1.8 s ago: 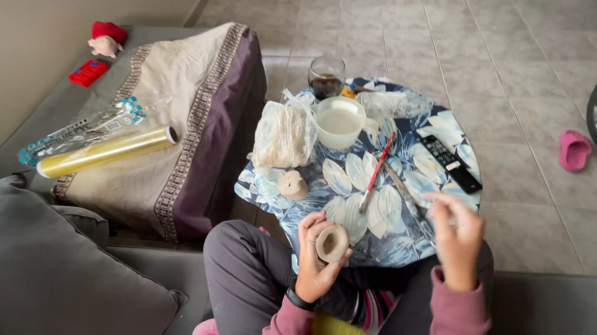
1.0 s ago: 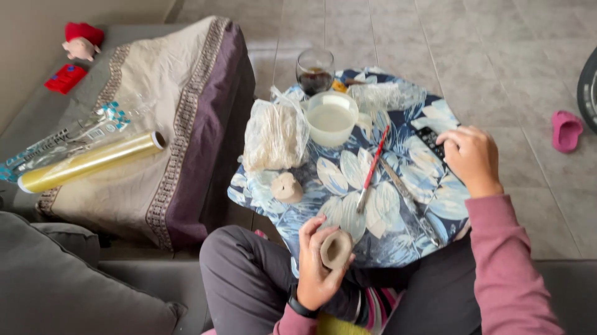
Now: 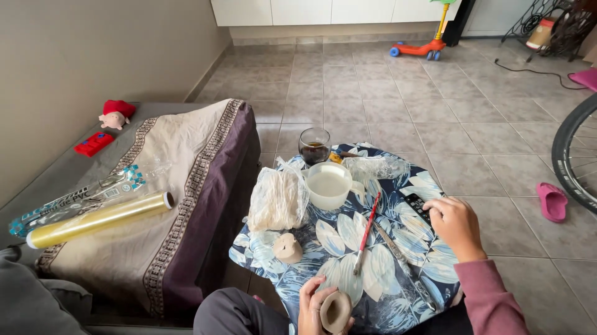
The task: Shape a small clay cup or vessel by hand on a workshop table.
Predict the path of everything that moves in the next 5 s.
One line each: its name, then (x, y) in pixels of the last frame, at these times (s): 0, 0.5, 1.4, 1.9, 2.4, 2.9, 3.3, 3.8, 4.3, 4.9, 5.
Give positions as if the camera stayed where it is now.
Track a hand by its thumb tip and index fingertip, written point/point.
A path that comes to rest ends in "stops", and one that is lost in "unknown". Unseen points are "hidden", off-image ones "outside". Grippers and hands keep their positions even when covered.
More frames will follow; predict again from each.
left hand: (355, 314)/(337, 288) (356, 315)/(337, 289) (355, 317)/(339, 288) (356, 319)/(342, 288) (357, 319)/(343, 288) (358, 319)/(344, 288) (357, 323)/(344, 290) (356, 320)/(342, 290) (356, 323)/(339, 288) (355, 326)/(317, 271) (355, 322)/(319, 275)
right hand: (437, 209)/(428, 207) (437, 210)/(428, 208) (438, 208)/(428, 204) (440, 210)/(426, 207) (439, 209)/(427, 204) (439, 209)/(427, 204) (431, 211)/(424, 206) (432, 221)/(416, 203) (374, 318)/(364, 290) outside/(334, 307) outside/(327, 316)

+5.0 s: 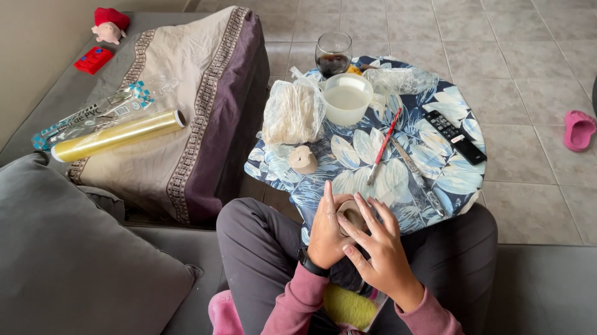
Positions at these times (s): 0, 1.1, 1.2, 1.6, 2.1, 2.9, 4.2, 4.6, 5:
small hollow clay cup: (351, 217) (346, 218) (346, 219) (351, 219) (355, 216) (353, 219) (361, 184) (365, 185) (355, 195)
left hand: (361, 224)/(329, 181) (363, 230)/(308, 185) (363, 228)/(308, 185) (372, 221)/(330, 182) (373, 247)/(357, 191) (350, 238)/(354, 199) (350, 163)/(356, 147) (349, 170)/(370, 166) (347, 177)/(354, 174)
right hand: (343, 244)/(336, 216) (345, 243)/(330, 208) (343, 254)/(328, 219) (366, 216)/(369, 187) (357, 214)/(352, 186) (362, 218)/(360, 201) (368, 184)/(360, 163) (376, 185)/(368, 168) (361, 189)/(358, 176)

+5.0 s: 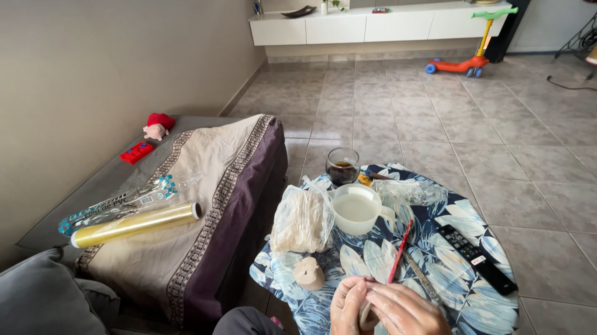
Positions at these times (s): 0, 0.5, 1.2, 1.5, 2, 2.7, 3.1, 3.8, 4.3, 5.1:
small hollow clay cup: (368, 314) (364, 312) (371, 324) outside (366, 302) (384, 298) (384, 304) (363, 286) (365, 284) (360, 286)
left hand: (358, 287)/(367, 283) (354, 287)/(360, 282) (365, 321)/(363, 320) (353, 323)/(365, 312) (370, 318)/(352, 258) (362, 261)/(397, 273) (374, 275)/(388, 268) (345, 261)/(364, 255) (349, 261)/(367, 255) (340, 260)/(359, 254)
right hand: (375, 310)/(371, 294) (367, 310)/(364, 296) (358, 286)/(360, 291) (320, 301)/(376, 321) (362, 292)/(347, 290) (391, 302)/(384, 274) (393, 302)/(385, 281) (505, 259)/(489, 247) (493, 250)/(476, 242) (488, 250)/(473, 243)

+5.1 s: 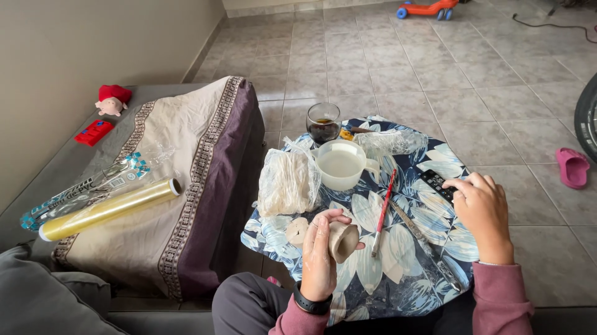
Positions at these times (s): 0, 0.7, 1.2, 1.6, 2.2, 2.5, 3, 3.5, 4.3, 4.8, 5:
small hollow clay cup: (343, 241) (341, 242) (342, 243) (343, 244) (337, 244) (345, 245) (356, 248) (355, 246) (377, 247) (348, 228) (363, 238)
left hand: (322, 220)/(341, 211) (320, 221)/(338, 213) (321, 221)/(340, 215) (320, 222)/(341, 217) (322, 229)/(331, 205) (333, 230)/(338, 206) (348, 237)/(359, 219) (343, 231)/(326, 195) (382, 278)/(379, 238) (365, 259)/(334, 213) (380, 270)/(358, 225)
right hand: (460, 191)/(447, 186) (464, 195)/(444, 182) (459, 193)/(443, 184) (459, 192)/(447, 182) (344, 260)/(330, 228) (350, 250)/(341, 227) (362, 242)/(356, 224) (365, 240)/(354, 226) (382, 240)/(385, 195) (397, 251)/(376, 226) (401, 246)/(371, 216)

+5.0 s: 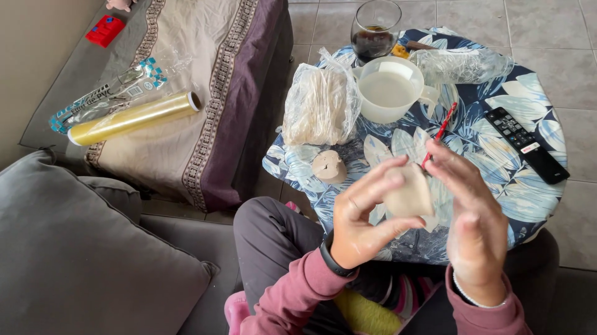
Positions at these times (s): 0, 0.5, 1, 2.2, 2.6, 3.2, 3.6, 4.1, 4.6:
small hollow clay cup: (408, 193) (420, 213) (428, 203) (422, 210) (428, 218) (400, 224) (382, 215) (378, 216) (388, 220)
left hand: (421, 231)/(405, 177) (388, 289)/(433, 219) (428, 247)/(433, 166) (414, 238)/(353, 155) (413, 244)/(357, 164) (416, 247)/(404, 166) (412, 227)/(390, 187) (400, 214)/(380, 189) (407, 231)/(401, 198)
right hand: (468, 216)/(427, 168) (441, 224)/(435, 219) (455, 186)/(443, 180) (421, 241)/(439, 207) (438, 267)/(464, 222) (377, 247)/(401, 195) (392, 272)/(386, 201) (383, 259)/(359, 210) (463, 266)/(399, 244)

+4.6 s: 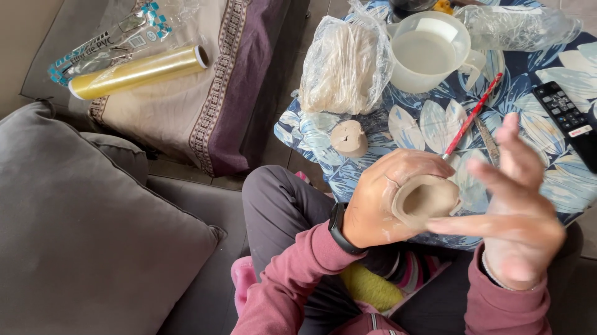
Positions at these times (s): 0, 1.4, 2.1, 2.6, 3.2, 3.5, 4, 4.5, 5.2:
small hollow clay cup: (425, 201) (423, 195) (424, 232) (438, 240) (426, 214) (412, 204) (394, 207) (387, 209) (419, 179)
left hand: (445, 214)/(446, 177) (442, 201)/(442, 166) (427, 271)/(448, 230) (440, 262)/(459, 221) (443, 237)/(452, 178) (446, 214)/(435, 169) (426, 191)/(402, 176) (410, 183)/(382, 187) (439, 179)/(414, 129)
right hand: (531, 269)/(436, 229) (426, 248)/(409, 200) (487, 288)/(441, 238) (519, 266)/(407, 217) (525, 250)/(429, 159) (520, 258)/(433, 160) (466, 257)/(418, 178) (435, 290)/(406, 185) (478, 226)/(440, 153)

